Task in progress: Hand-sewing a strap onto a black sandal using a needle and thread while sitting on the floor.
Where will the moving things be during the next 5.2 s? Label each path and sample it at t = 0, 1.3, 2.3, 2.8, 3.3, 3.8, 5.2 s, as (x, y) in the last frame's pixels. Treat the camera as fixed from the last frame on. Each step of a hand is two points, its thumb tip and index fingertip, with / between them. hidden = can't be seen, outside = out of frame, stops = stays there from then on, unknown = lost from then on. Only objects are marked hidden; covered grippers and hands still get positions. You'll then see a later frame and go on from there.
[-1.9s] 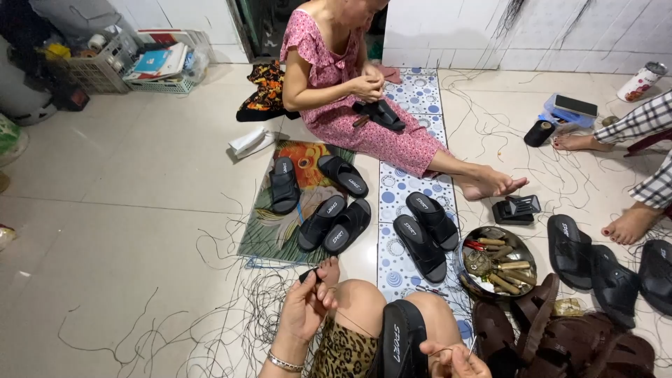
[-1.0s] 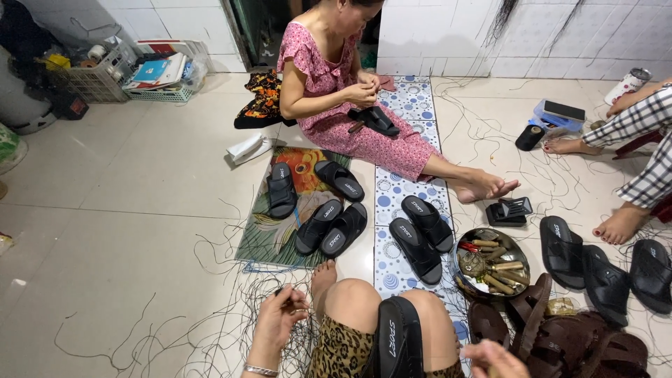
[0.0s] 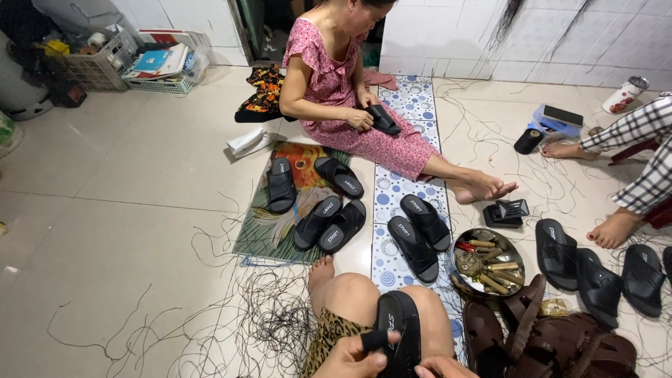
black SPORT sandal: (398, 342) (387, 367) (391, 374) (392, 368) (398, 375) (392, 371) (387, 369)
wooden-handled sewing awl: hidden outside (429, 374) (421, 365) (424, 370) (414, 366) hidden
black sewing thread: hidden (446, 345) (426, 358) (412, 359) (398, 359) (384, 360) outside
left hand: (381, 358)/(395, 339) (384, 349)/(358, 362) outside (373, 357)/(369, 341) outside outside/(386, 360) (300, 347)/(305, 328)
right hand: (419, 369)/(423, 373) (427, 345)/(427, 356) outside/(409, 360) (415, 374)/(414, 356) outside/(419, 359) outside/(408, 354) outside

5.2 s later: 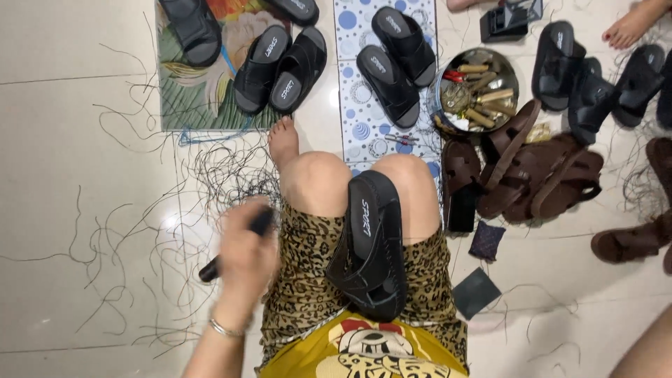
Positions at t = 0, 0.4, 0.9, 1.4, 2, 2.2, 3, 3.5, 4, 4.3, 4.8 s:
black SPORT sandal: (372, 244) (372, 244) (370, 236) (371, 240) (377, 218) (379, 220) (380, 213) (390, 237) (382, 218) (386, 224) (387, 219)
wooden-handled sewing awl: hidden (436, 263) (434, 270) (424, 252) (463, 220) (468, 223) (490, 235) (505, 243) (435, 226) (431, 226) (435, 222)
black sewing thread: (420, 239) (418, 249) (413, 243) (428, 221) (417, 222) (420, 217) (422, 215) hidden hidden hidden hidden
left hand: (276, 230)/(276, 212) (354, 291)/(349, 269) (357, 236)/(322, 243) (356, 230)/(320, 248) (299, 196)/(287, 173) (379, 231)/(368, 200) (387, 224)/(368, 234) (397, 250)/(376, 258) (387, 239)/(360, 252) (390, 247)/(372, 255) (401, 238)/(386, 253)
right hand: (662, 198)/(659, 184) (419, 266)/(415, 262) (415, 276)/(409, 274) (427, 230)/(418, 261) (457, 216)/(443, 215) (439, 225)/(430, 225) (426, 242)/(421, 239) (501, 231)/(518, 198) (438, 235)/(411, 212) (441, 240)/(405, 217) (456, 239)/(415, 211)

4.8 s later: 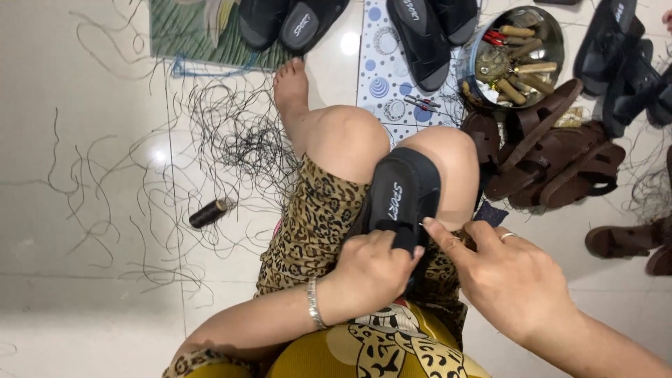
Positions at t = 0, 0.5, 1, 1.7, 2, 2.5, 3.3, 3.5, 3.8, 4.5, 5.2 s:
black SPORT sandal: (399, 218) (410, 215) (413, 221) (408, 231) (414, 223) (424, 218) (406, 225) (402, 226) (411, 228) (403, 223) (403, 223)
wooden-handled sewing awl: (454, 235) (463, 233) (452, 237) (536, 233) (516, 253) (509, 260) (496, 256) (507, 247) (481, 257) (521, 227) (461, 264)
black sewing thread: hidden hidden hidden (464, 229) (471, 230) (462, 231) (447, 231) (454, 234) (449, 240) (452, 214) (456, 222)
left hand: (415, 247)/(397, 259) (418, 257)/(409, 267) (421, 269)/(398, 264) (386, 227)/(378, 228) (401, 274)/(383, 277) (435, 277)/(425, 277) (392, 230)/(399, 214) (396, 217)/(366, 238) (399, 210)/(359, 234) (347, 200)/(347, 193) (283, 120)/(316, 142)
right hand: (471, 257)/(435, 220) (470, 235)/(444, 219) (453, 239)/(451, 226) (532, 247)/(506, 223) (503, 253)/(494, 247) (524, 226)/(519, 227) (476, 250)/(473, 253) (480, 241)/(475, 237) (453, 249)/(447, 246) (526, 205)/(527, 204) (432, 256)/(427, 260)

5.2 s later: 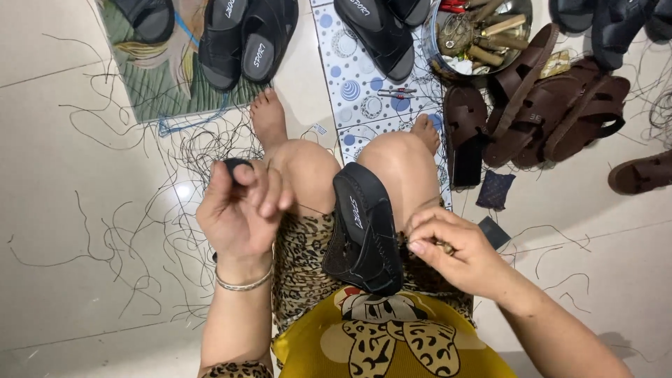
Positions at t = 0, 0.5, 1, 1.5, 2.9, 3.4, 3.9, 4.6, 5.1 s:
black SPORT sandal: (364, 230) (364, 230) (362, 225) (353, 222) (362, 225) (364, 226) (366, 227) (364, 227) (358, 225)
wooden-handled sewing awl: (442, 247) (485, 181) (413, 225) (387, 223) (466, 228) (423, 245) (429, 238) (450, 226) (439, 236)
black sewing thread: (418, 212) (407, 211) (414, 209) hidden (411, 207) (413, 210) (410, 216) (402, 214) (425, 215)
left hand: (217, 165)/(250, 179) (216, 180)/(212, 172) (376, 249)/(351, 258) (374, 247)/(350, 259) (345, 229)/(349, 212) (356, 229)/(347, 234) (353, 226)/(335, 243) (342, 218)/(335, 233) (314, 230)/(312, 212)
right hand: (412, 245)/(409, 249) (468, 180)/(471, 141) (423, 240)/(385, 219) (389, 224)/(392, 224) (432, 223)/(426, 213) (396, 249)/(394, 242) (414, 218)/(417, 210) (435, 200)/(437, 199) (611, 170)/(628, 149)

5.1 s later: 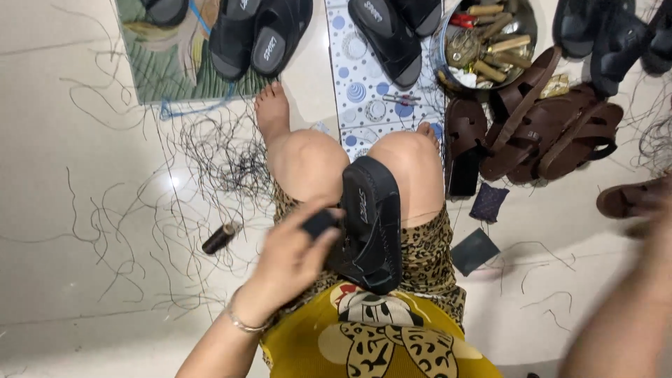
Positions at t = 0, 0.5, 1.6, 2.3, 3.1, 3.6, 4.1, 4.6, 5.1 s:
black SPORT sandal: (369, 226) (368, 230) (370, 231) (372, 220) (375, 227) (376, 229) (364, 235) (388, 219) (386, 220)
wooden-handled sewing awl: (446, 244) (434, 254) (419, 233) (423, 225) (413, 227) (473, 227) (470, 250) (461, 217) (527, 178)
black sewing thread: (428, 224) (409, 237) hidden hidden hidden (416, 230) (339, 205) (339, 188) (459, 181)
left hand: (323, 229)/(322, 210) (358, 240)/(334, 237) (376, 260)/(355, 260) (381, 250)/(371, 264) (373, 254)/(357, 262) (366, 238)/(355, 247) (348, 258)/(330, 252) (403, 245)/(397, 268) (386, 247)/(375, 259)
right hand: (615, 192)/(633, 172) (415, 262)/(407, 257) (427, 248)/(392, 227) (443, 238)/(402, 211) (418, 229)/(411, 218) (494, 232)/(456, 211) (474, 223)/(463, 224) (454, 223)/(447, 215) (515, 159)/(513, 168)

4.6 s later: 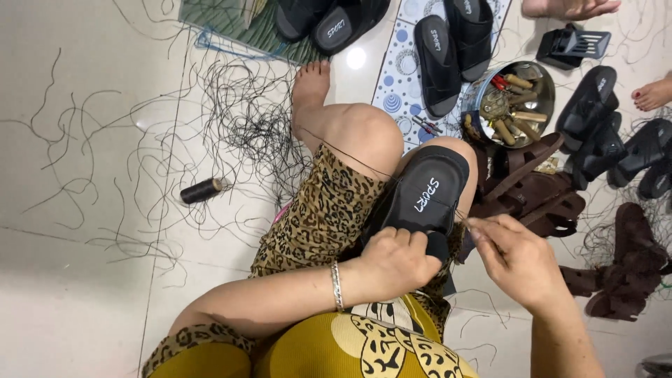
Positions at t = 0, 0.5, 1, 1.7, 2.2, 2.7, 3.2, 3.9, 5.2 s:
wooden-handled sewing awl: (481, 234) (536, 220) (512, 229) (470, 244) (532, 225) (458, 229) (440, 213) (507, 265) (465, 240)
black sewing thread: (378, 172) (475, 206) (443, 228) (468, 227) (469, 210) (373, 183) (373, 174) (462, 216) (441, 228)
left hand: (429, 242)/(416, 261) (406, 241)/(392, 248) (394, 220)/(381, 219) (422, 85)/(428, 81) (316, 113)/(319, 83) (417, 231)/(390, 237) (407, 231)/(397, 230) (373, 177)/(372, 164) (403, 256)/(371, 251)
right hand: (473, 237)/(467, 230) (530, 202)/(527, 208) (547, 237)/(563, 222) (465, 250)/(447, 247) (508, 227)/(520, 192) (464, 252)/(437, 211) (444, 233)/(444, 213) (509, 273)/(508, 258) (448, 235)/(450, 219)

